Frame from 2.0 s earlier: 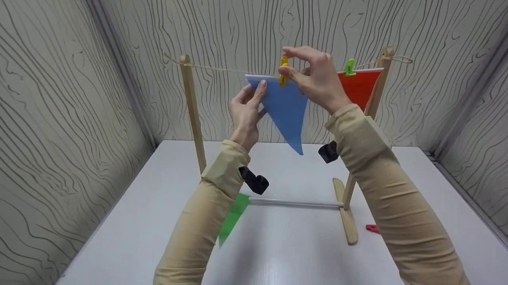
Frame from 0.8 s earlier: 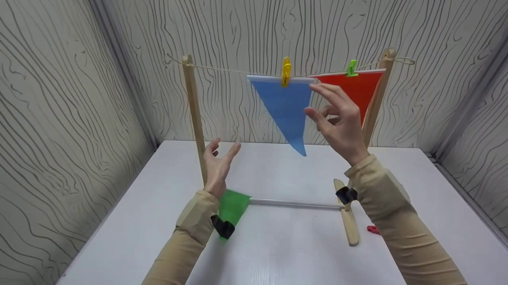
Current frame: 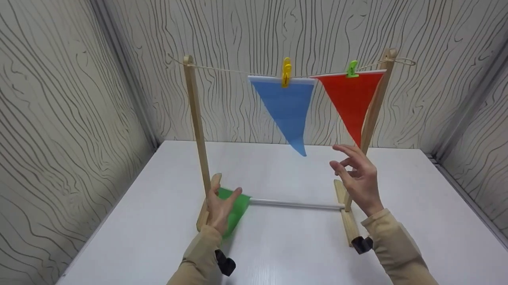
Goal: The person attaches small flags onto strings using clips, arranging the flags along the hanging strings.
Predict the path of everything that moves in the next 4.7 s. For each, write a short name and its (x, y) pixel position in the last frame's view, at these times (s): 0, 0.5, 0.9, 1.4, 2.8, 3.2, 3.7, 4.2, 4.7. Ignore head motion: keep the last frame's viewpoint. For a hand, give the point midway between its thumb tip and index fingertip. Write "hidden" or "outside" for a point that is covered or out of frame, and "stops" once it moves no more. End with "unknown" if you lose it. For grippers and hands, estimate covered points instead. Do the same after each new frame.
red clothespin: (376, 231) (376, 231) (376, 231) (376, 231) (368, 220) (369, 220) (368, 219) (372, 213) (376, 207)
left hand: (235, 193) (236, 204) (235, 207) (237, 208) (243, 206) (242, 208) (241, 206) (241, 202) (246, 199)
right hand: (338, 163) (355, 182) (378, 201) (392, 229) (379, 226) (381, 228) (380, 229) (381, 222) (387, 212)

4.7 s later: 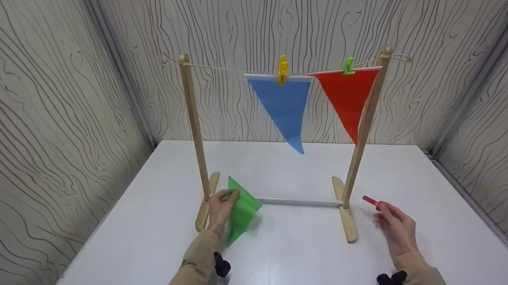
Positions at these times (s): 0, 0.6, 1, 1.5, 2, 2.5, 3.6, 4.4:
green triangular flag: (241, 207) (235, 193) (234, 188) (236, 179) (235, 176) (239, 164) (233, 147) (225, 133)
red clothespin: (373, 203) (377, 196) (379, 191) (379, 186) (376, 180) (373, 174) (346, 146) (319, 117)
left hand: (244, 198) (239, 191) (239, 180) (236, 168) (234, 162) (232, 154) (222, 137) (214, 123)
right hand: (385, 208) (391, 203) (392, 201) (393, 196) (388, 191) (387, 185) (361, 157) (337, 124)

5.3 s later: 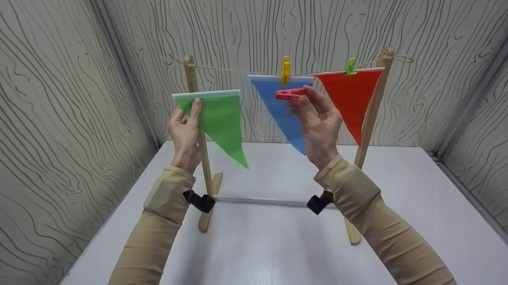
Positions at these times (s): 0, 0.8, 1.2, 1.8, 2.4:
green triangular flag: (219, 119) (217, 109) (218, 107) (221, 104) (223, 101)
red clothespin: (291, 94) (257, 72) (245, 63) (238, 60) (225, 66)
left hand: (206, 107) (203, 96) (203, 93) (207, 91) (209, 89)
right hand: (308, 100) (271, 76) (256, 63) (247, 58) (232, 62)

